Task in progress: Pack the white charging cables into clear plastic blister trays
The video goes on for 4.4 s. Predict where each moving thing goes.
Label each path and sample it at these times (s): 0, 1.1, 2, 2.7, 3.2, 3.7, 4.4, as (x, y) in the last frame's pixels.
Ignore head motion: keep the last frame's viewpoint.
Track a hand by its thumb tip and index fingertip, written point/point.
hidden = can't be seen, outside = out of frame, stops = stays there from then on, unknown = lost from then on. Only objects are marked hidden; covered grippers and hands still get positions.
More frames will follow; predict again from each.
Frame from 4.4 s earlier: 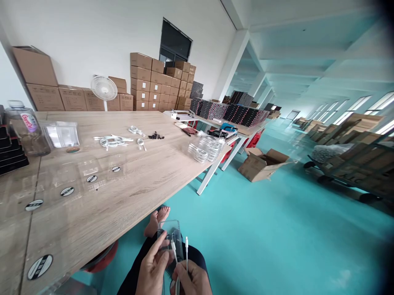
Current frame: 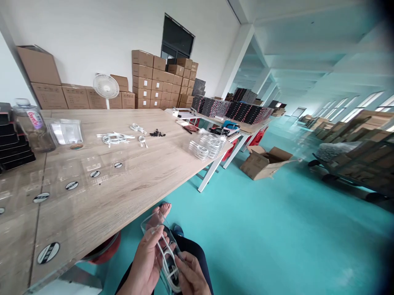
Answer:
clear plastic blister tray: (163, 252) (165, 256) (174, 253) (176, 256) (176, 256) (170, 258) (172, 265)
coiled white charging cable: (169, 264) (167, 271) (177, 267) (180, 267) (178, 270) (173, 268) (173, 279)
left hand: (165, 224)/(161, 229) (171, 233)/(168, 243) (174, 246)/(172, 228) (175, 248)/(175, 232) (177, 251)/(176, 235) (171, 237)/(170, 233) (176, 257)/(179, 247)
right hand: (183, 270)/(174, 257) (172, 254)/(169, 258) (183, 257)/(180, 242) (186, 250)/(180, 233) (179, 254)/(177, 242) (181, 271)/(176, 249) (180, 255)/(173, 235)

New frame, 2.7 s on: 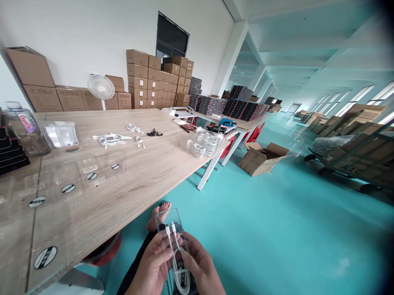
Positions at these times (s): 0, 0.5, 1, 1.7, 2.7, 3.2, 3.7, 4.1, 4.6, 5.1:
clear plastic blister tray: (175, 254) (174, 255) (169, 256) (171, 264) (176, 261) (175, 257) (175, 259) (174, 260) (170, 255) (165, 249)
coiled white charging cable: (179, 265) (177, 268) (172, 267) (172, 277) (175, 275) (175, 272) (176, 273) (174, 276) (171, 266) (169, 257)
left hand: (173, 246)/(173, 230) (175, 249)/(175, 234) (169, 236)/(169, 232) (175, 255)/(178, 245) (184, 272)/(180, 244) (184, 252)/(181, 237) (184, 256)/(187, 238) (184, 262)/(185, 238) (173, 245)/(174, 231) (168, 239)/(164, 218)
right hand: (184, 248)/(179, 232) (177, 253)/(176, 240) (180, 269)/(175, 248) (179, 253)/(171, 234) (186, 257)/(191, 276) (182, 239)/(179, 241) (180, 235)/(179, 228) (179, 237)/(180, 221) (181, 237)/(178, 224) (173, 279)/(176, 243)

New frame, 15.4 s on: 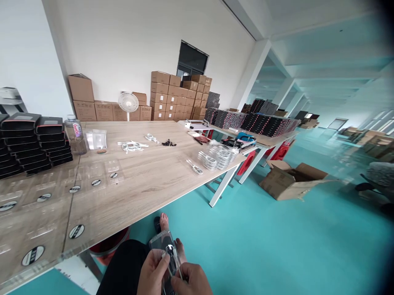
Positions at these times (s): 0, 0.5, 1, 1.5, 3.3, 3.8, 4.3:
clear plastic blister tray: (167, 262) (160, 260) (166, 258) (165, 259) (157, 259) (156, 258) (162, 264)
coiled white charging cable: (171, 277) (165, 271) (173, 272) (171, 275) (164, 270) (161, 268) (162, 280)
left hand: (169, 251)/(166, 257) (164, 246)/(159, 253) (169, 252)/(167, 241) (168, 251)/(164, 242) (153, 235)/(152, 236) (153, 234)/(152, 237) (168, 247)/(165, 254)
right hand: (176, 281)/(178, 286) (169, 280)/(166, 279) (174, 262)/(172, 268) (175, 259)/(172, 268) unknown

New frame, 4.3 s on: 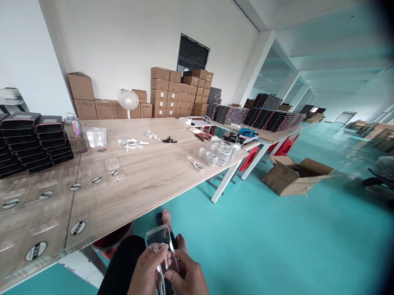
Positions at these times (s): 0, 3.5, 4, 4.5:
clear plastic blister tray: (163, 260) (157, 243) (183, 213) hidden
coiled white charging cable: (163, 275) (160, 247) (185, 217) hidden
left hand: (168, 242)/(166, 250) (156, 218)/(151, 211) (161, 188)/(157, 180) (167, 198)/(170, 186)

